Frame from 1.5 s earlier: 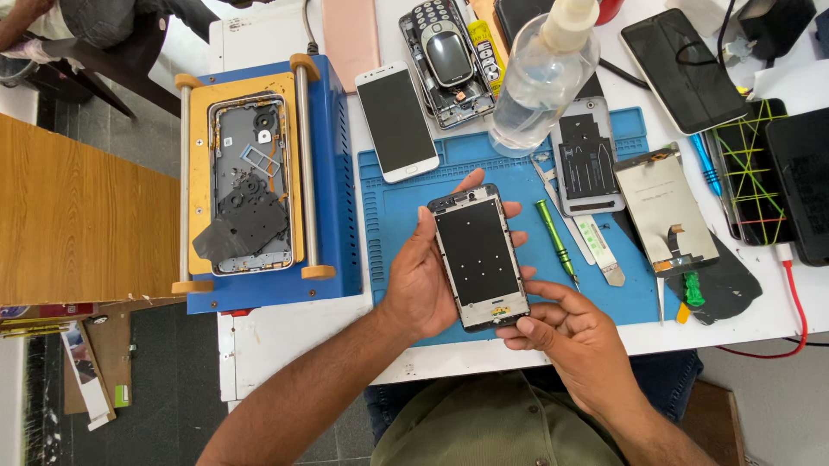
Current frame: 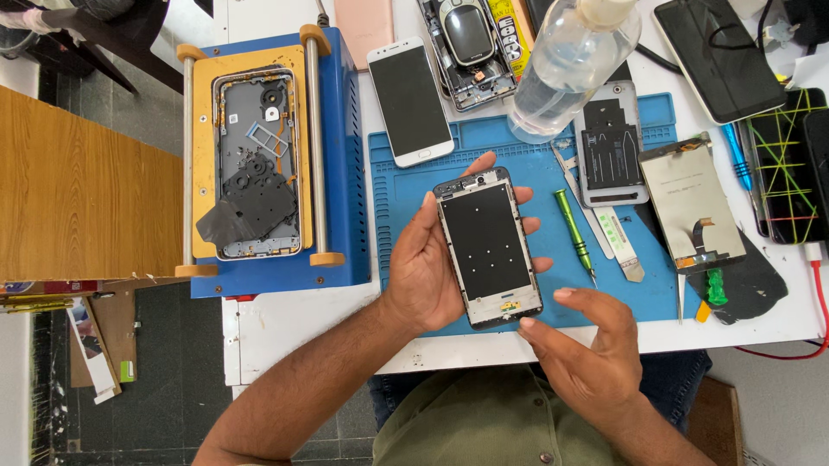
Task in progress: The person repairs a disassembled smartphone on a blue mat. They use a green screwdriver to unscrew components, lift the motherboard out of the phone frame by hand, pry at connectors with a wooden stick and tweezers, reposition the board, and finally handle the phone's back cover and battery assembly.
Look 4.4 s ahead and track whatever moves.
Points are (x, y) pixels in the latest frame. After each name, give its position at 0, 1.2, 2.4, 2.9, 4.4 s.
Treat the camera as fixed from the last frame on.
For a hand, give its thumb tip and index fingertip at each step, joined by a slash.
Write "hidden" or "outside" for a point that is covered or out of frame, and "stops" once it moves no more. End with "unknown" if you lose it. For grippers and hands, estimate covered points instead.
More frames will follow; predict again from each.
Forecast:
black smartphone frame: (487, 249) (482, 266) (435, 241) (458, 267) (455, 262)
left hand: (425, 189)/(489, 158) (429, 210)/(489, 178) (384, 185)/(444, 162) (425, 200)/(491, 200) (456, 259)/(458, 200)
right hand: (526, 337)/(526, 323) (564, 334)/(560, 329) (642, 269)/(645, 254) (612, 210)/(611, 203) (502, 255)/(503, 233)

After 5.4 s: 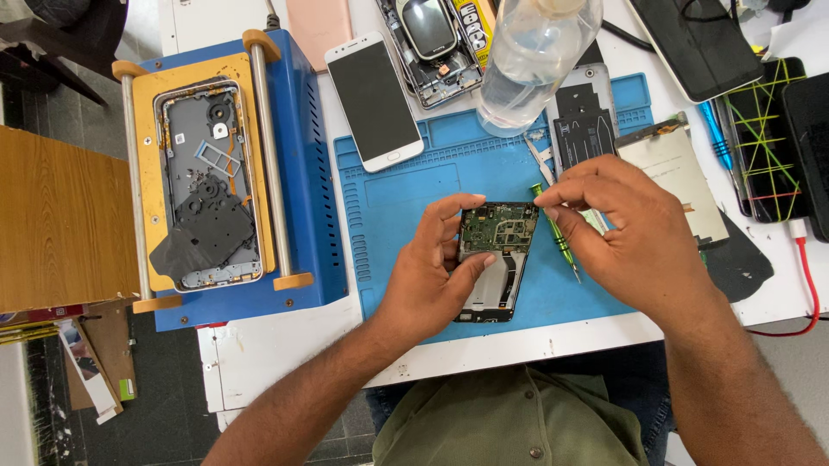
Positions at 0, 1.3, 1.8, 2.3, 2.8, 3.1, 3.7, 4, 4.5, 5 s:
black smartphone frame: (492, 263) (488, 269) (487, 270) (487, 299) (484, 294) (485, 300) (479, 295) (492, 280) (485, 269) (480, 264)
green phone motherboard: (499, 230) (496, 240) (490, 240) (491, 258) (494, 258) (495, 263) (486, 257) (497, 244) (486, 234) (482, 230)
left hand: (490, 257)/(475, 198) (489, 267)/(476, 208) (484, 269)/(477, 209) (464, 258)/(480, 229) (461, 251)/(479, 220) (463, 254)/(476, 220) (443, 252)/(465, 217) (476, 270)/(473, 208) (469, 265)/(470, 208) (468, 257)/(463, 202)
right hand: (549, 213)/(544, 198) (523, 229)/(528, 218) (515, 223)/(527, 227) (506, 232)/(514, 242) (533, 250)/(518, 249) (530, 254)/(516, 252) (526, 250)/(511, 242) (537, 236)/(520, 224) (519, 230)/(512, 210) (506, 219)/(510, 214)

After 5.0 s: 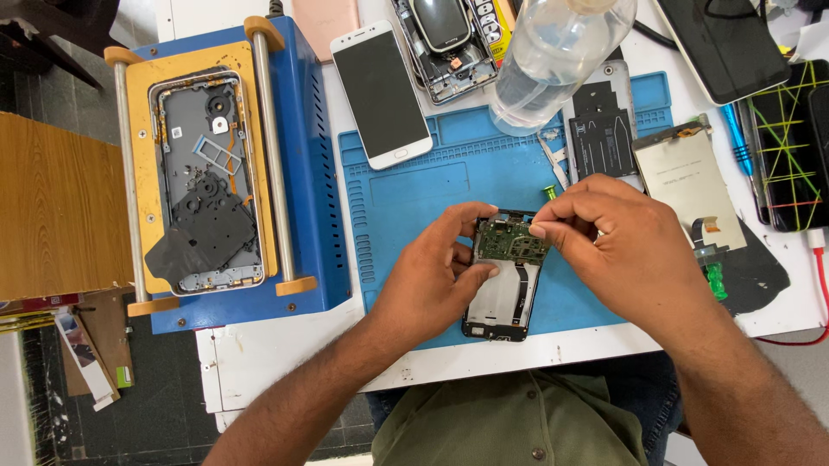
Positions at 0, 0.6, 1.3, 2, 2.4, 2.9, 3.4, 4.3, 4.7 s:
black smartphone frame: (504, 274) (505, 273) (505, 273) (505, 273) (505, 273) (505, 273) (505, 273) (505, 273) (500, 256)
green phone motherboard: (512, 242) (504, 262) (516, 286) (529, 288) (533, 291) (529, 291) (528, 291) (524, 287) (530, 292)
left hand: (496, 270)/(491, 211) (489, 282)/(508, 261) (502, 295)/(522, 288) (508, 295)/(509, 294) (510, 314)/(514, 303) (508, 314)/(508, 305) (504, 299)/(505, 298) (501, 299)/(506, 288) (510, 310)/(510, 305)
right hand: (539, 231)/(542, 226) (562, 300)/(555, 279) (584, 302)/(566, 285) (576, 313)/(568, 294) (550, 329)/(545, 306) (539, 326)/(537, 305) (536, 324)/(555, 291) (546, 304)/(549, 287) (533, 329)/(542, 280)

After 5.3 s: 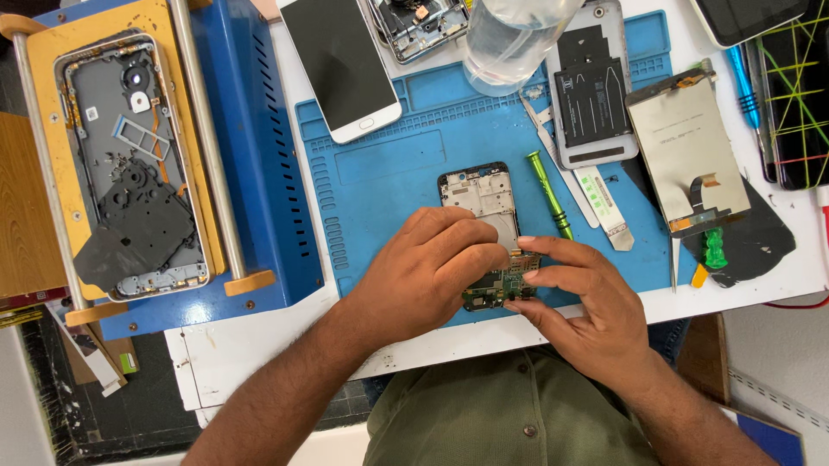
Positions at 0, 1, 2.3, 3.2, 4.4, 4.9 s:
left hand: (479, 272)/(498, 256) (508, 301)/(520, 237) (498, 309)/(502, 248) (499, 310)/(501, 247) (500, 315)/(500, 244) (500, 313)/(502, 239)
right hand: (510, 308)/(533, 272) (524, 296)/(524, 284) (518, 300)/(518, 289) (520, 303)/(513, 289) (539, 292)/(542, 273) (535, 299)/(524, 278)

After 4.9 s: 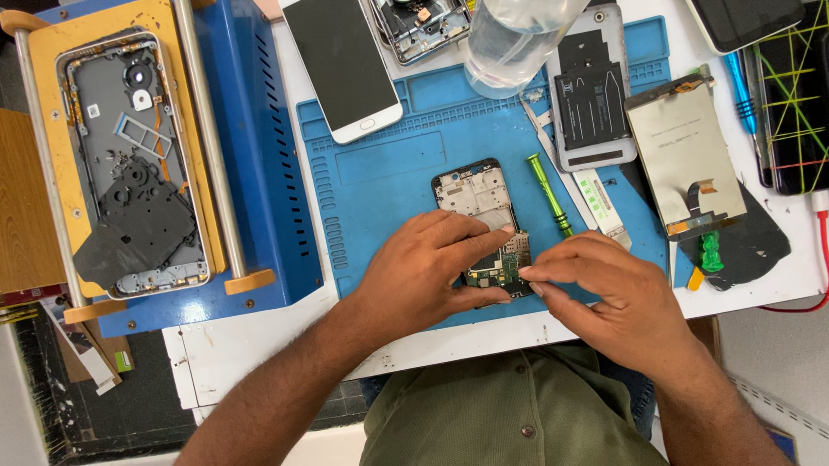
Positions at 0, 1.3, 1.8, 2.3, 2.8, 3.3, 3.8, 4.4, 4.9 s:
green phone motherboard: (500, 265) (496, 263) (493, 263) (490, 262) (492, 260) (495, 254) stops
right hand: (538, 295)/(527, 274) (531, 290)/(519, 269) (527, 290)/(508, 275) (513, 291)/(513, 267) (510, 293)/(517, 274) (512, 280)/(521, 265) (518, 282)/(520, 277) (517, 272)/(522, 261) (522, 264)/(518, 252)

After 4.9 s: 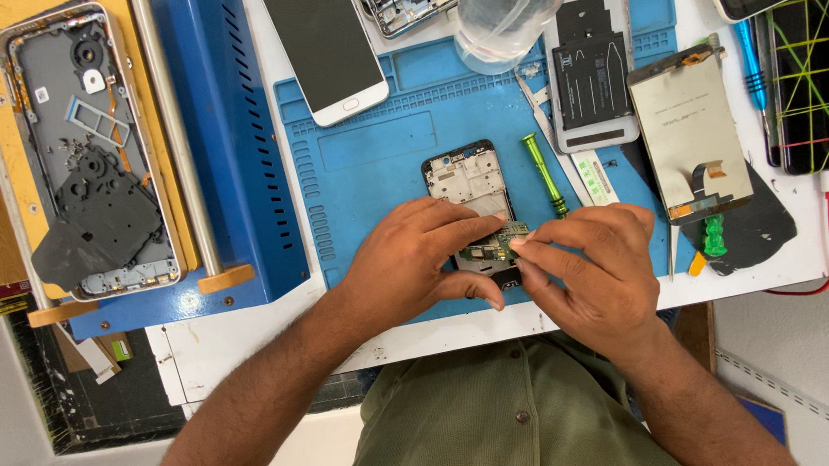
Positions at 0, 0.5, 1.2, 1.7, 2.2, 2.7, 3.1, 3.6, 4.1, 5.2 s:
black smartphone frame: (471, 217) (471, 217) (471, 217) (471, 217) (471, 217) (474, 236) (479, 233) (486, 239) (489, 241) (493, 242)
green phone motherboard: (494, 243) (494, 236) (490, 231) (491, 246) (493, 243) (462, 192) (484, 208) (474, 203) (480, 209) (495, 206)
left hand: (500, 300)/(496, 225) (480, 251)/(486, 230) (481, 245)/(485, 227) (477, 263)/(493, 232) (477, 278)/(466, 207) (459, 282)/(408, 178) (463, 267)/(423, 171) (470, 273)/(434, 171) (470, 275)/(441, 174) (475, 269)/(447, 172)
right hand: (523, 259)/(519, 248) (513, 251)/(514, 227) (507, 243)/(513, 222) (510, 258)/(517, 241) (524, 254)/(529, 230) (489, 182)/(481, 146) (516, 194)/(514, 171) (513, 196)/(505, 165) (520, 205)/(513, 169) (537, 207)/(531, 171)

